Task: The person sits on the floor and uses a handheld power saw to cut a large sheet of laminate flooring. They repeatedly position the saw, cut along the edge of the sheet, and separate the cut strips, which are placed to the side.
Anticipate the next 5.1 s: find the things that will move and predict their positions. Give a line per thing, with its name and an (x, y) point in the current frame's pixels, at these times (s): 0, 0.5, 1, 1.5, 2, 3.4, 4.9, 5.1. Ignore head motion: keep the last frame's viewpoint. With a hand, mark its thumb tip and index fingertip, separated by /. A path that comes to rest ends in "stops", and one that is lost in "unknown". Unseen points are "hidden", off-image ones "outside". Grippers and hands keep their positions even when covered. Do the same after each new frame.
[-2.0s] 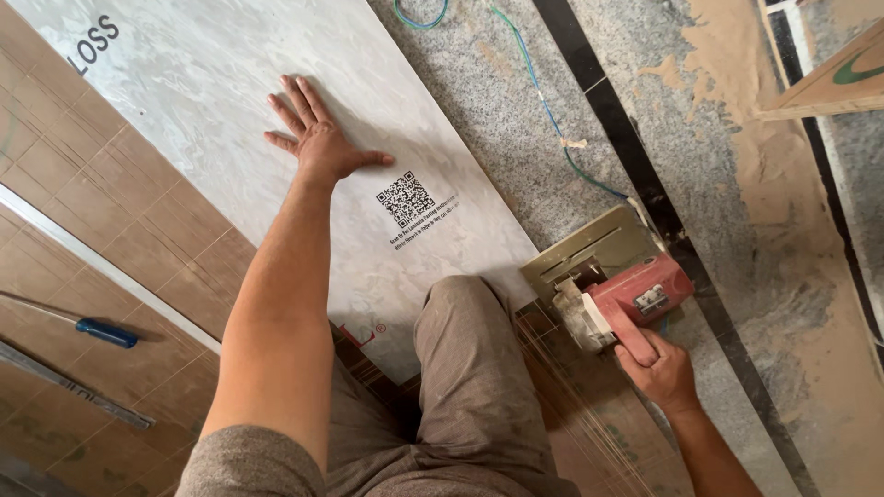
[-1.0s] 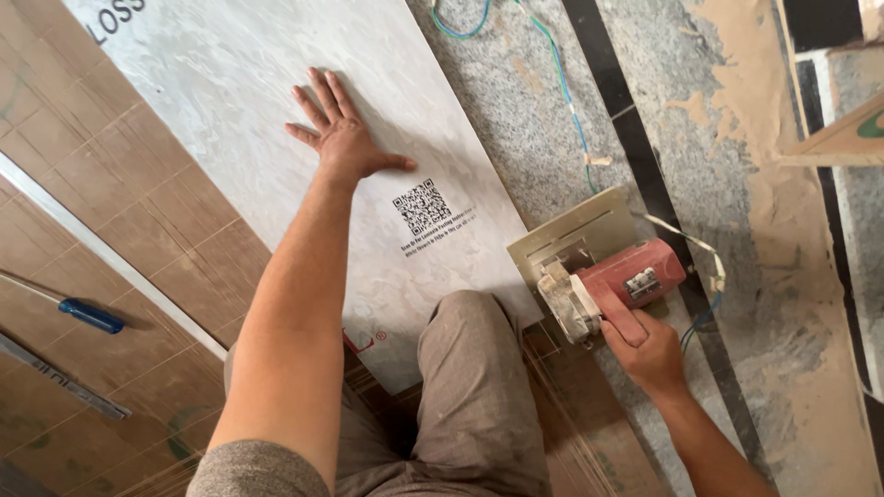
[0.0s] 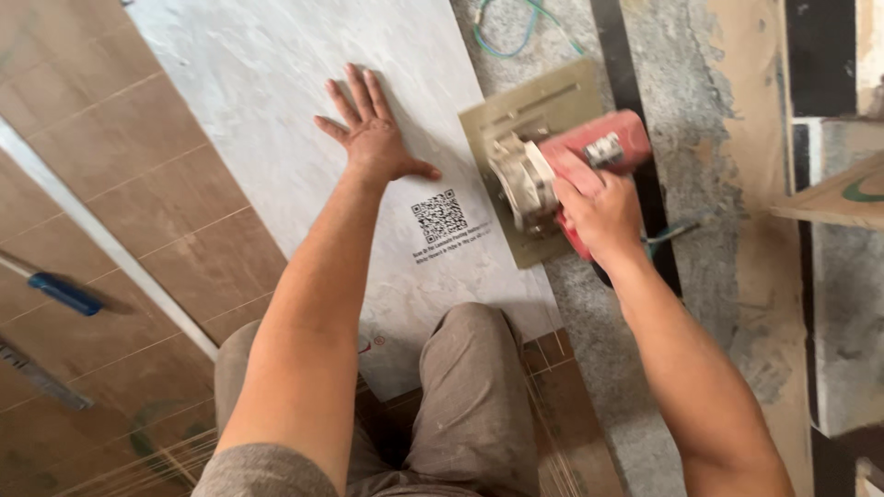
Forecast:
red handheld power saw with guide base: (559, 166) (520, 66) outside outside outside outside outside outside
left hand: (437, 182)/(362, 73) (442, 179)/(365, 73) (444, 183)/(374, 81) (349, 9)/outside outside outside outside outside
right hand: (557, 181)/(567, 199) (524, 60)/(522, 51) outside outside outside outside (698, 59)/(680, 43) (675, 60)/(677, 46)

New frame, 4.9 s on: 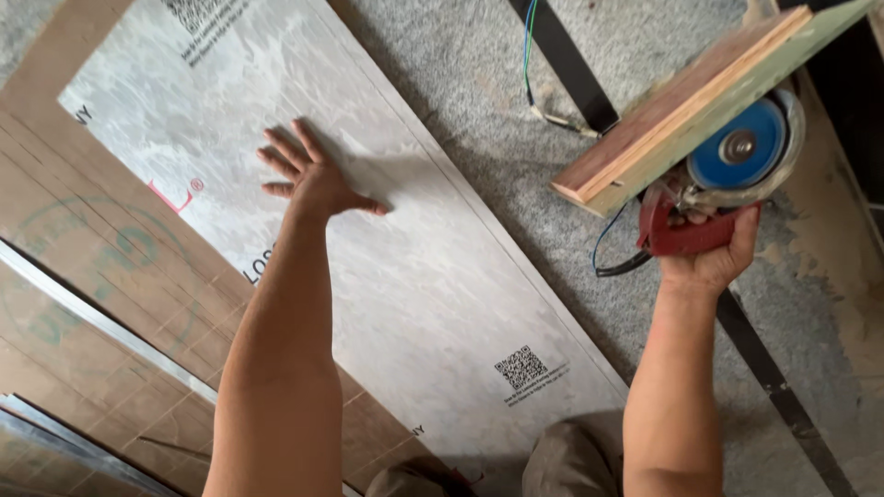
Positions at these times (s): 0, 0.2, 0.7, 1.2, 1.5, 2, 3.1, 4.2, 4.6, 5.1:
red handheld power saw with guide base: (716, 145) (715, 148) (691, 168) stops
large white marbled laminate sheet: (356, 210) (356, 210) (356, 210) (356, 210) (356, 210) (356, 210) (388, 246) (392, 225) stops
thin white laminate strip: hidden hidden hidden (485, 236) (391, 300) (235, 406) (191, 384) stops
left hand: (387, 209)/(287, 123) (386, 206)/(287, 118) (410, 282)/(360, 245) (412, 440)/(378, 421) (452, 474)/(462, 452) outside (414, 387)/(400, 383) (400, 379)/(400, 372) (402, 380)/(401, 376) (401, 377)/(400, 380)
right hand: (752, 212)/(729, 189) (728, 220)/(727, 191) (653, 292)/(680, 265) (586, 350)/(589, 335) (450, 460)/(439, 426) (511, 463)/(507, 425) (632, 421)/(661, 419) (638, 410)/(660, 400) (635, 404)/(653, 391) (631, 403)/(650, 391)

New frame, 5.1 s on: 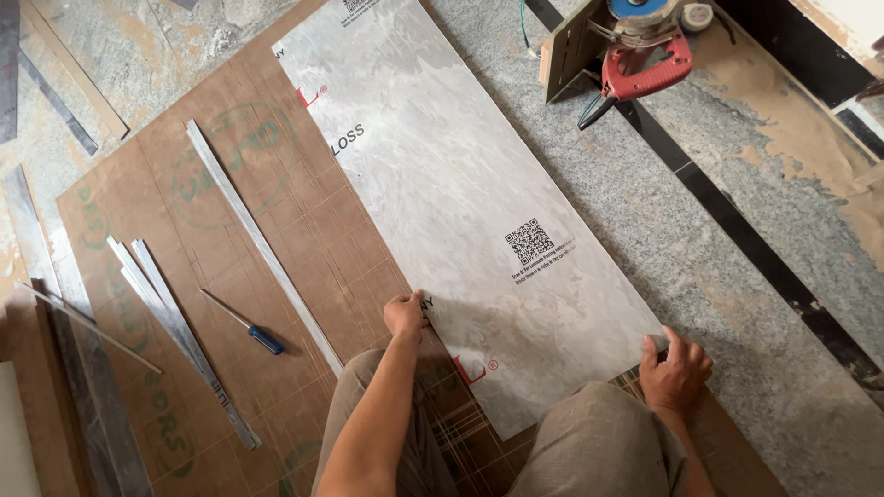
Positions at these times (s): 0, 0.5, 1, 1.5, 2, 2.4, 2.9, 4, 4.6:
left hand: (420, 291)/(419, 301) (420, 289)/(419, 302) (419, 295)/(417, 306) (431, 282)/(416, 285) (544, 182)/(549, 179) (542, 185)/(548, 182) (551, 199)/(550, 179) (547, 198)/(557, 161) (545, 214)/(533, 167)
right hand: (643, 328)/(665, 321) (644, 332)/(675, 327) (645, 327)/(683, 331) (645, 331)/(679, 337) (642, 334)/(673, 340) (640, 338)/(672, 344) (647, 334)/(675, 338) (647, 337)/(678, 342) (663, 334)/(691, 368)

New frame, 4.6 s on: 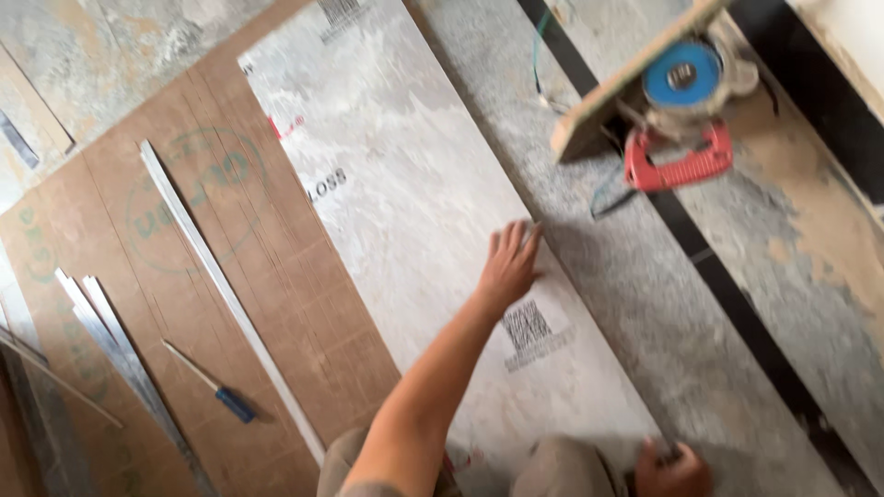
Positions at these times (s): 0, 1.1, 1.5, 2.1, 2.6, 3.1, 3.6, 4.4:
red handheld power saw with guide base: (666, 108) (666, 108) (666, 108) (666, 108) (666, 108) (666, 108) (667, 106) (768, 486)
left hand: (544, 278)/(535, 226) (468, 112)/(425, 95) (427, 61)/(420, 73) (427, 47)/(407, 59) (426, 48)/(413, 67) (483, 271)/(432, 201) (474, 279)/(432, 195) (472, 273)/(429, 186)
right hand: (658, 419)/(683, 454) (652, 231)/(660, 237) (635, 234)/(667, 244) (634, 240)/(677, 250) (636, 238)/(681, 248) (727, 253)/(701, 236) (743, 138)/(712, 141) outside

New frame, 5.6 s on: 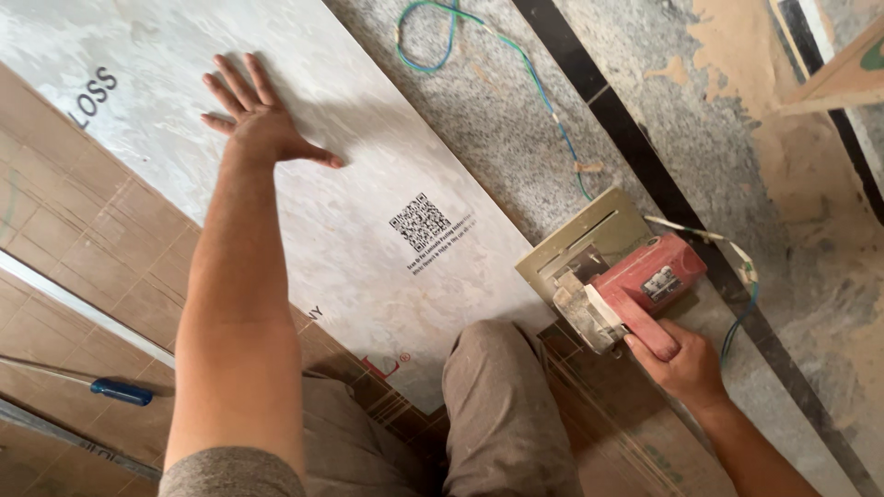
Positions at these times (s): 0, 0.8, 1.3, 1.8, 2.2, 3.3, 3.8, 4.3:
red handheld power saw with guide base: (619, 280) (539, 187) (458, 100) outside outside outside outside outside
left hand: (339, 169)/(246, 59) (350, 162)/(258, 53) (352, 162)/(261, 46) (354, 167)/(266, 55) (353, 172)/(281, 70) (368, 175)/(313, 88) (371, 176)/(315, 89) (353, 178)/(286, 93)
right hand: (631, 340)/(648, 340) (551, 224)/(568, 221) (478, 118)/(505, 131) (388, 10)/(414, 32) outside outside outside outside

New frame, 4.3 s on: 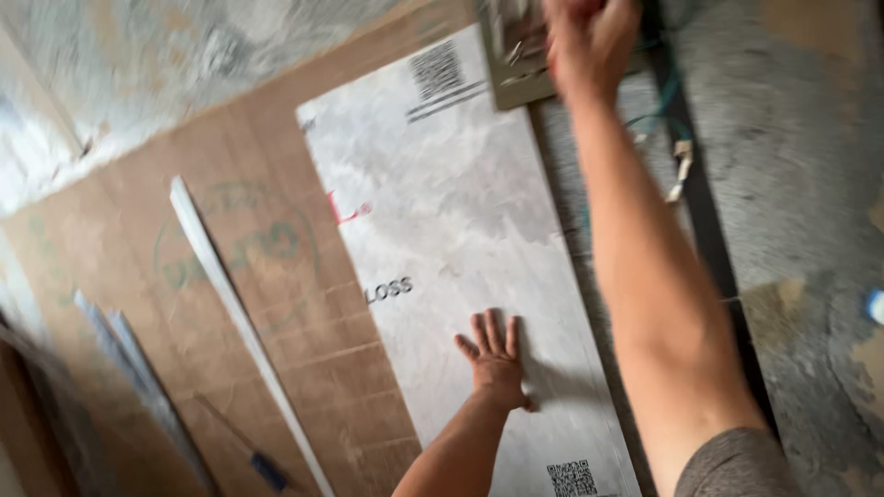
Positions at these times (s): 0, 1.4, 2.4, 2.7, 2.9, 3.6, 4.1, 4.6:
red handheld power saw with guide base: (566, 28) (866, 384) stops
thin white laminate strip: hidden hidden (524, 376) (436, 370) (350, 388) (295, 364) (291, 371) (288, 362)
left hand: (533, 413)/(508, 317) (526, 406)/(497, 304) outside outside outside outside outside outside
right hand: outside/(570, 9) (808, 450)/(810, 423) outside outside outside outside outside outside

